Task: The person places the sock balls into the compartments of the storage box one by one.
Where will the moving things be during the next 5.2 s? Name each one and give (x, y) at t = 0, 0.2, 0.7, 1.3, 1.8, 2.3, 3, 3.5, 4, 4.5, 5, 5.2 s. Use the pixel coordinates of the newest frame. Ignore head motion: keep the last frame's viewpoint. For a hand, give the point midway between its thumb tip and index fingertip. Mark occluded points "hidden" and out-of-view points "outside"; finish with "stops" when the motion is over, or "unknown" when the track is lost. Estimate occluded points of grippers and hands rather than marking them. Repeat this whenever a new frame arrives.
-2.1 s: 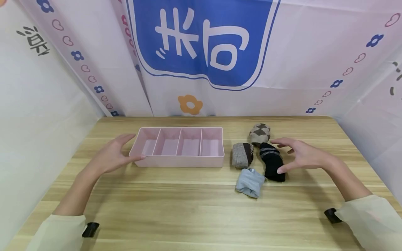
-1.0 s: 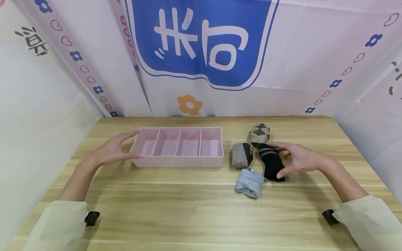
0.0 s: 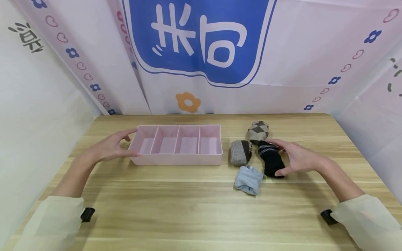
black striped sock ball: (271, 159) (271, 159) (271, 156) (261, 152) (251, 146) (235, 143) (211, 139) (201, 138) (190, 136) (180, 139) (165, 137) (159, 136)
right hand: (264, 156) (264, 156) (264, 153) (254, 148) (245, 142) (227, 139) (204, 135) (194, 135) (183, 133) (171, 135) (159, 133) (153, 133)

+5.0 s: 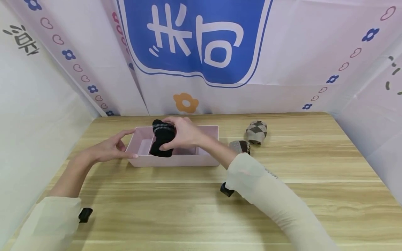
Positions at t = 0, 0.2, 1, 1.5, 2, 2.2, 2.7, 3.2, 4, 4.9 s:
black striped sock ball: (163, 138) (157, 137) (144, 136) (139, 137) (139, 140) (139, 141) (140, 142) (144, 142) stops
right hand: (156, 134) (150, 134) (139, 134) (134, 136) (134, 144) (134, 146) (136, 147) (135, 143) (159, 142) (206, 128)

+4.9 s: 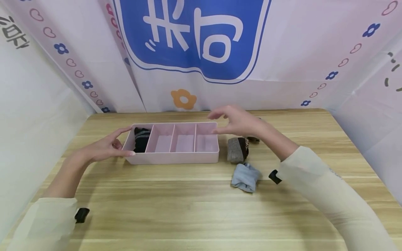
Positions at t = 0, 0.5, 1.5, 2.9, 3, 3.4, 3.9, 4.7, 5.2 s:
light blue sock ball: (246, 178) (246, 178) (246, 178) (247, 179) (247, 179) (248, 180) (248, 176) (243, 157) (240, 152)
right hand: (204, 125) (227, 124) (243, 165) (241, 180) (241, 180) (243, 177) (245, 171) (241, 154) (238, 149)

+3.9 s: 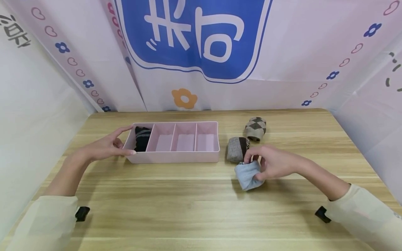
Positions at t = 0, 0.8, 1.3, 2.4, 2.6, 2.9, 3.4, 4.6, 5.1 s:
light blue sock ball: (249, 175) (243, 157) (240, 151) (232, 142) (227, 139) (223, 136) (211, 130) (168, 130) (161, 135)
right hand: (246, 171) (242, 153) (238, 149) (230, 138) (225, 135) (221, 132) (208, 126) (165, 127) (157, 133)

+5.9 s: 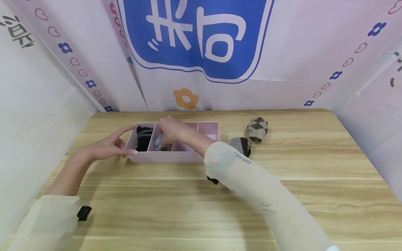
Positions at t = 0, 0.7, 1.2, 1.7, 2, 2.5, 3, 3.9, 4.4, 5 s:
right hand: (157, 142) (158, 142) (161, 135) (178, 131) (194, 130) (221, 131) (233, 140) (232, 148) stops

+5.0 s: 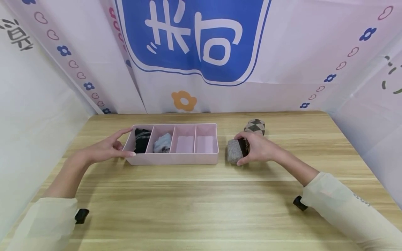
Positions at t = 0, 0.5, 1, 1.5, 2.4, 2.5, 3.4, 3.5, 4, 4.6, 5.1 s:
gray and brown sock ball: (237, 151) (238, 151) (237, 147) (235, 144) (227, 138) (225, 138) (206, 136) (205, 136) (193, 134) (185, 134) (181, 136)
right hand: (231, 151) (231, 150) (230, 147) (228, 145) (221, 139) (219, 138) (201, 137) (199, 136) (185, 134) (178, 134) (175, 136)

